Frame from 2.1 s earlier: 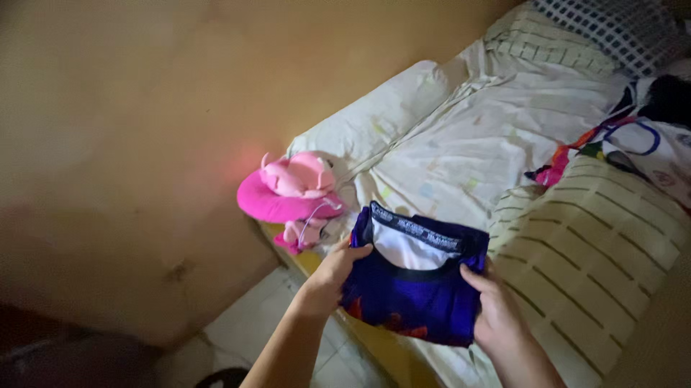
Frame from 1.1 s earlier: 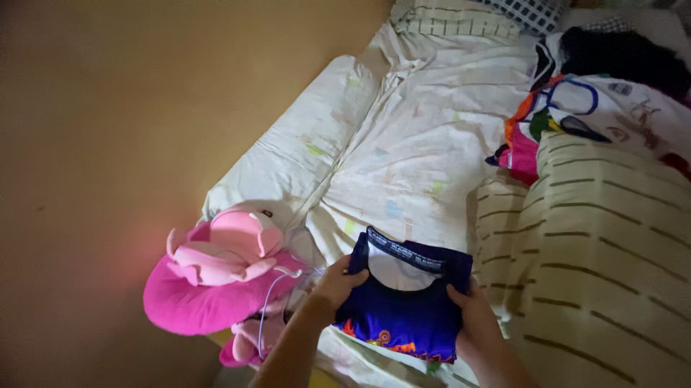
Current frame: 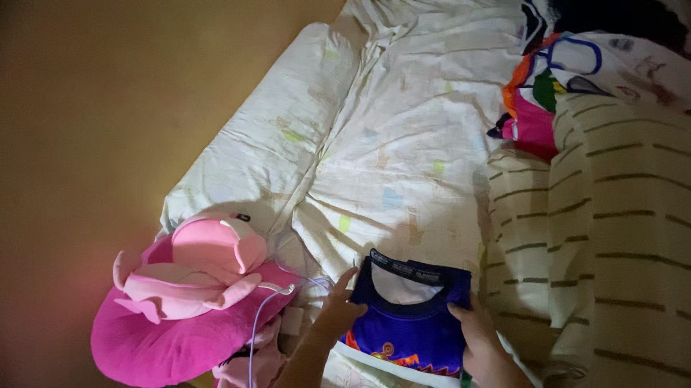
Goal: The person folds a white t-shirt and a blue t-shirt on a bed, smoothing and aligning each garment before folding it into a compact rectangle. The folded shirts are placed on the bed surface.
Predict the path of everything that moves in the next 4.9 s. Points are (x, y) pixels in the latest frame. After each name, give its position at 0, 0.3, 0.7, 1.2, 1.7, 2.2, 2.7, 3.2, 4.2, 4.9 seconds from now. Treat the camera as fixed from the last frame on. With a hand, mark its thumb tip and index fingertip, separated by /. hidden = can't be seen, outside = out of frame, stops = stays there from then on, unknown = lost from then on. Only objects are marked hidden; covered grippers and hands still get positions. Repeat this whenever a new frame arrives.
left hand: (364, 311)/(356, 272) (367, 312)/(359, 273) (396, 302)/(390, 271) (509, 317)/(490, 279) (619, 339)/(559, 298) outside/(625, 340) outside outside outside outside
right hand: (450, 303)/(452, 287) (442, 308)/(463, 285) (477, 291)/(494, 264) (612, 312)/(596, 279) outside outside outside outside outside outside

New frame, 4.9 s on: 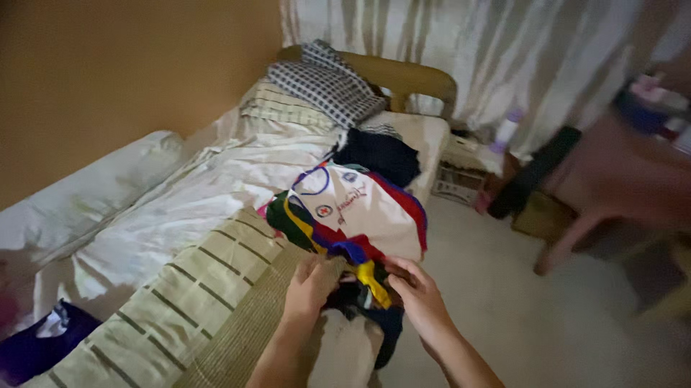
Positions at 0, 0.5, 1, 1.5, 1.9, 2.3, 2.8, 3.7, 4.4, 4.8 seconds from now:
white t-shirt with red and blue trim: (356, 213) (356, 213) (356, 213) (356, 213) (363, 211) (358, 196) (330, 216) (218, 229) (196, 301) (176, 317)
left hand: (333, 261)/(331, 260) (335, 227)/(324, 227) (344, 232)/(332, 237) (338, 259)/(333, 256) (345, 225)/(350, 226) (342, 188)/(344, 179) (301, 170)/(294, 153) (46, 254)/(59, 281) outside outside
right hand: (391, 274)/(386, 260) (395, 232)/(387, 227) (373, 226)/(367, 221) (354, 231)/(351, 221) (346, 229)/(343, 211) (345, 195)/(338, 185) (295, 144)/(283, 153) (227, 96)/(219, 86) (212, 163)/(218, 159) (204, 179)/(198, 177)

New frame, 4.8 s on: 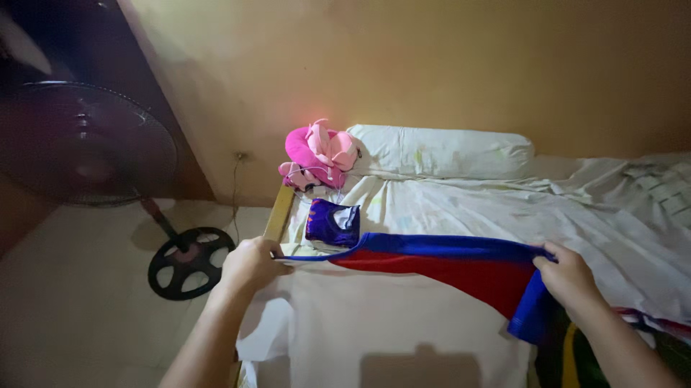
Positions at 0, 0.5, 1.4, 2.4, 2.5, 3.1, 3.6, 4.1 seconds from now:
white t-shirt with red and blue trim: (399, 321) (399, 302) (385, 329) (387, 341) (389, 340) (394, 347) (415, 348) (409, 338)
left hand: (292, 273)/(280, 259) (297, 245)/(295, 238) (303, 341)/(304, 313) (287, 362)/(260, 354) (283, 361)/(270, 365) (276, 364)/(279, 362) (286, 383)/(267, 375) outside
right hand: (536, 260)/(530, 249) (500, 248)/(495, 241) (497, 348)/(526, 344) outside outside outside outside outside

